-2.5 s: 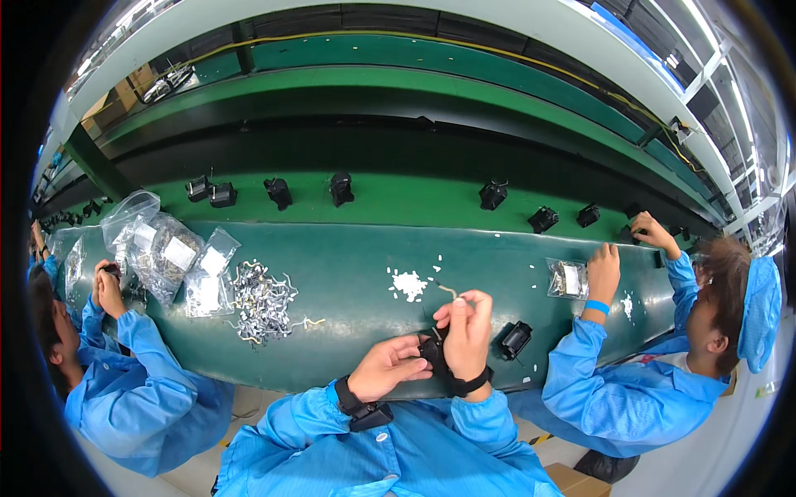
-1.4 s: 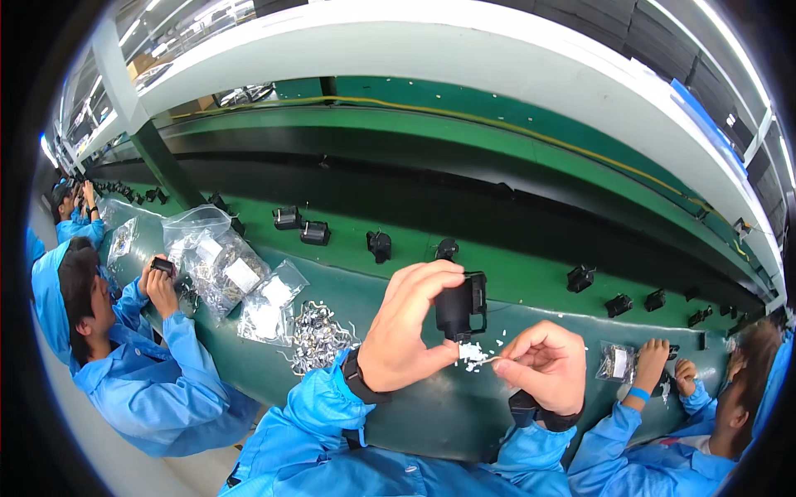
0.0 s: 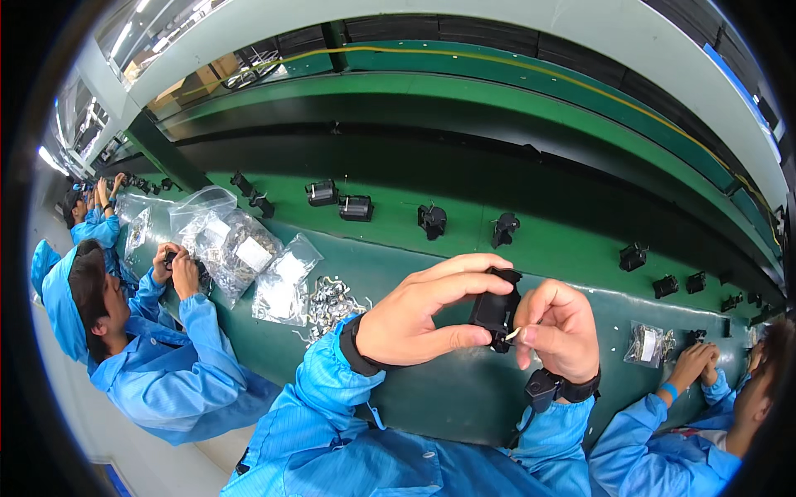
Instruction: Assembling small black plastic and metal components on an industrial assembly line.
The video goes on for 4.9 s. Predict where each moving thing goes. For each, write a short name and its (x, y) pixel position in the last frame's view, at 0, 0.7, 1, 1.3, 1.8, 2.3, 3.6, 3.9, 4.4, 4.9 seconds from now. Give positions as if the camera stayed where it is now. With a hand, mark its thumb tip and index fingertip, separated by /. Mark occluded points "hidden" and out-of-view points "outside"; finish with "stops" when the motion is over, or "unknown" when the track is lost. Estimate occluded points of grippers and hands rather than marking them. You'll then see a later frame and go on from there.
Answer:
black plastic housing: (496, 307) (494, 317) (487, 323) (491, 324) (488, 316) (490, 321) (469, 325) (497, 307) (484, 272) (497, 294)
bent metal lever: (511, 334) (489, 331) (479, 321) (469, 310) (463, 301) (463, 309) (440, 314) hidden hidden hidden
left hand: (484, 345)/(508, 284) (508, 355)/(522, 279) (492, 344)/(518, 288) (487, 336)/(516, 290) (489, 329)/(511, 286) (494, 342)/(510, 293) (479, 402)/(475, 302) (490, 342)/(493, 305) (474, 307)/(491, 286) (487, 332)/(498, 313)
right hand: (521, 332)/(534, 320) (507, 339)/(512, 319) (497, 349)/(494, 315) (502, 348)/(493, 325) (504, 342)/(496, 328) (504, 350)/(501, 339) (485, 359)/(491, 346) (528, 314)/(535, 302) (477, 336)/(490, 326) (496, 324)/(495, 315)

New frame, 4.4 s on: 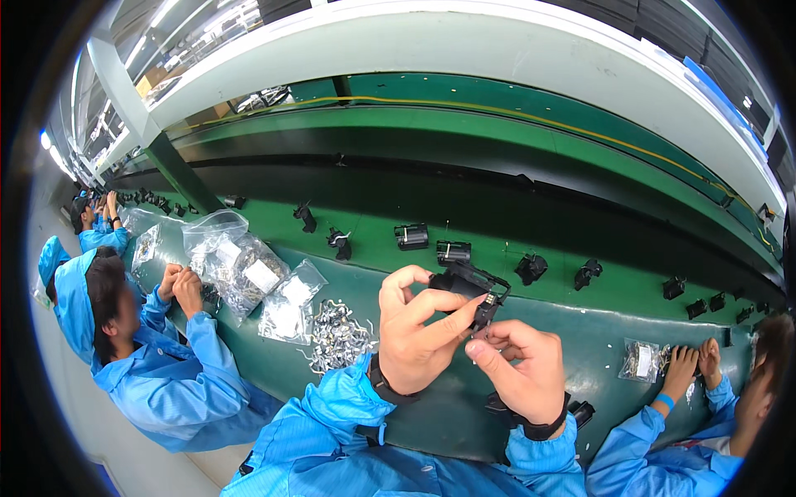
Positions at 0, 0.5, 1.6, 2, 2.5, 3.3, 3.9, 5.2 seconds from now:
black plastic housing: (473, 292) (485, 311) (483, 323) (470, 324) (478, 329) (494, 296) (465, 248) (528, 262)
left hand: (465, 325)/(478, 304) (476, 346)/(485, 327) (481, 344)/(483, 329) (457, 345)/(460, 343) (472, 345)/(476, 338) (478, 300)/(490, 284) (450, 305)/(453, 271) (462, 426)/(471, 423)
right hand: (467, 350)/(480, 341) (484, 339)/(484, 330) (492, 338)/(535, 292) (465, 365)/(477, 352) (477, 359)/(493, 348) (478, 309)/(492, 277) (461, 258)/(460, 218) (468, 348)/(466, 319)

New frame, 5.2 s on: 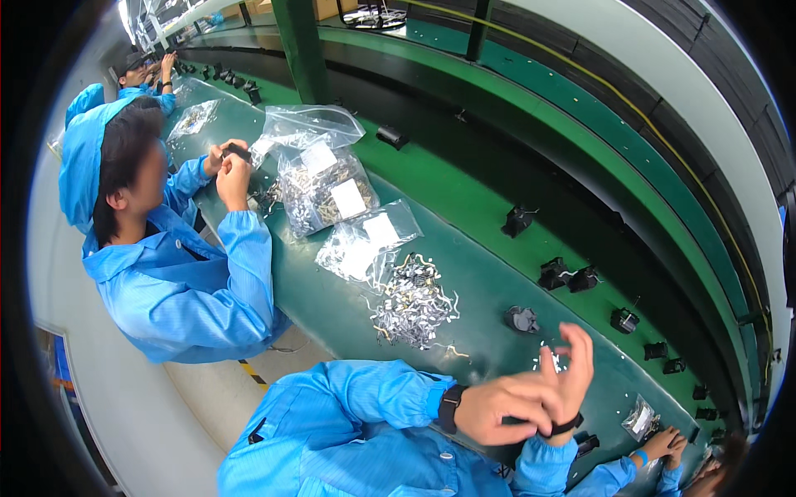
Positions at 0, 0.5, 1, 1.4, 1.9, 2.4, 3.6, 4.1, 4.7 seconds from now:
bent metal lever: hidden (444, 349) (555, 378) (563, 364) (540, 366) (542, 368) hidden hidden hidden
left hand: (531, 427)/(543, 427) (510, 462)/(524, 461) (538, 369)/(546, 376) (532, 371)/(538, 367) (528, 370)/(535, 359) (526, 374)/(540, 366) (524, 368)/(528, 364) (525, 370)/(530, 366) (525, 374)/(526, 381)
right hand: (541, 353)/(555, 327) (458, 358)/(459, 350) (556, 379)/(563, 377) (547, 375)/(558, 366) (539, 373)/(551, 363) (541, 376)/(551, 368) (547, 372)/(554, 366) (551, 365)/(556, 359) (528, 385)/(534, 373)

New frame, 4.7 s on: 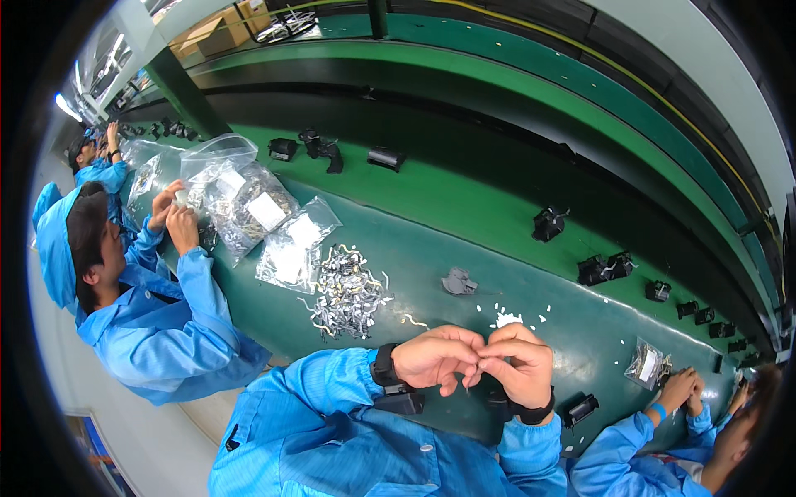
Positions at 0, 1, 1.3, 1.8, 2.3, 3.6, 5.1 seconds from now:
black plastic housing: (459, 282) (483, 323) (483, 321) (486, 336) (484, 343) stops
bent metal lever: hidden (519, 343) (493, 361) (492, 360) (492, 361) (487, 358) (463, 358)
left hand: (475, 349)/(479, 356) (464, 347)/(479, 304) (457, 336)/(489, 305) (458, 352)/(499, 317) (457, 356)/(506, 324) (468, 367)/(496, 312) (463, 369)/(495, 317)
right hand: (482, 360)/(485, 347) (525, 349)/(531, 342) (502, 366)/(508, 363) (501, 366)/(506, 363) (499, 366)/(505, 363) (495, 364)/(501, 358) (478, 369)/(474, 355)

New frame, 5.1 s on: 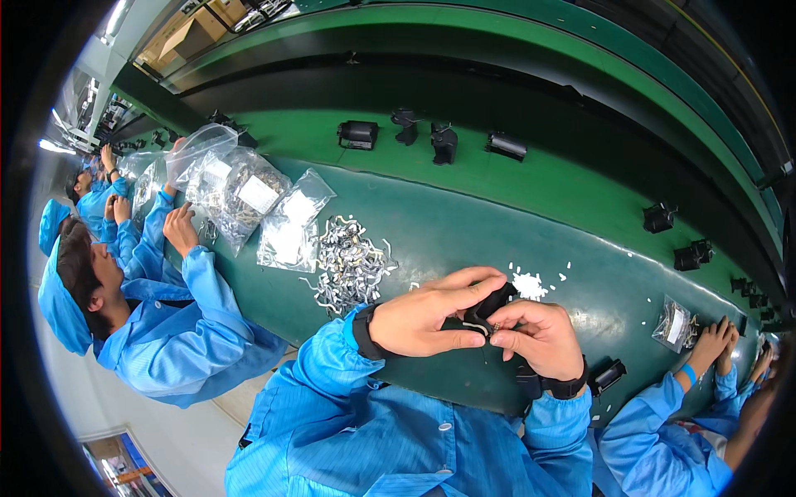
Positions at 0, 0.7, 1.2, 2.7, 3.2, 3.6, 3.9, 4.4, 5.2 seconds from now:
black plastic housing: (490, 307) (492, 301) (490, 301) (482, 292) (481, 284) (484, 295) (477, 292) (487, 298) (489, 295)
bent metal lever: (475, 327) (467, 301) hidden (462, 305) (470, 303) (470, 288) (464, 285) (476, 289) (495, 302)
left hand: (476, 339)/(507, 279) (485, 314)/(503, 271) (488, 310)/(503, 277) (481, 324)/(499, 287) (485, 315)/(499, 278) (482, 313)/(505, 281) (487, 322)/(497, 265) (496, 334)/(500, 261) (475, 318)/(474, 316)
right hand: (492, 338)/(488, 322) (501, 325)/(495, 314) (497, 328)/(493, 319) (482, 337)/(479, 336) (485, 322)/(492, 316) (486, 324)/(492, 316) (498, 314)/(498, 308) (509, 308)/(513, 298) (498, 318)/(508, 314)

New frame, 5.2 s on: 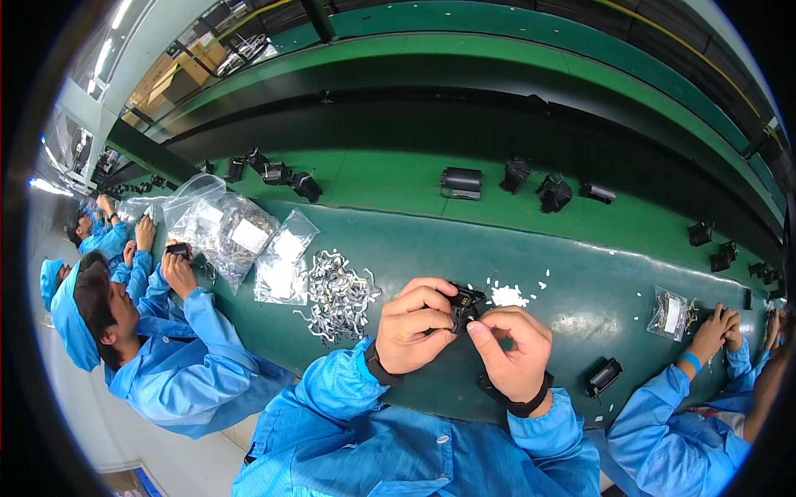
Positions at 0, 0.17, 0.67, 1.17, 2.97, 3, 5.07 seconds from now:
black plastic housing: (463, 307) (472, 307) (453, 321) (459, 318) (464, 178) stops
left hand: (454, 331)/(451, 328) (460, 327)/(457, 323) (454, 345)/(450, 328) (452, 325)/(464, 315) (435, 376)/(490, 392) (433, 383)/(489, 398) (462, 309)/(475, 308)
right hand: (473, 328)/(483, 323) (478, 325)/(489, 321) (456, 334)/(466, 299) (458, 338)/(476, 306) (479, 209)/(481, 153) (469, 225)/(469, 175) unknown

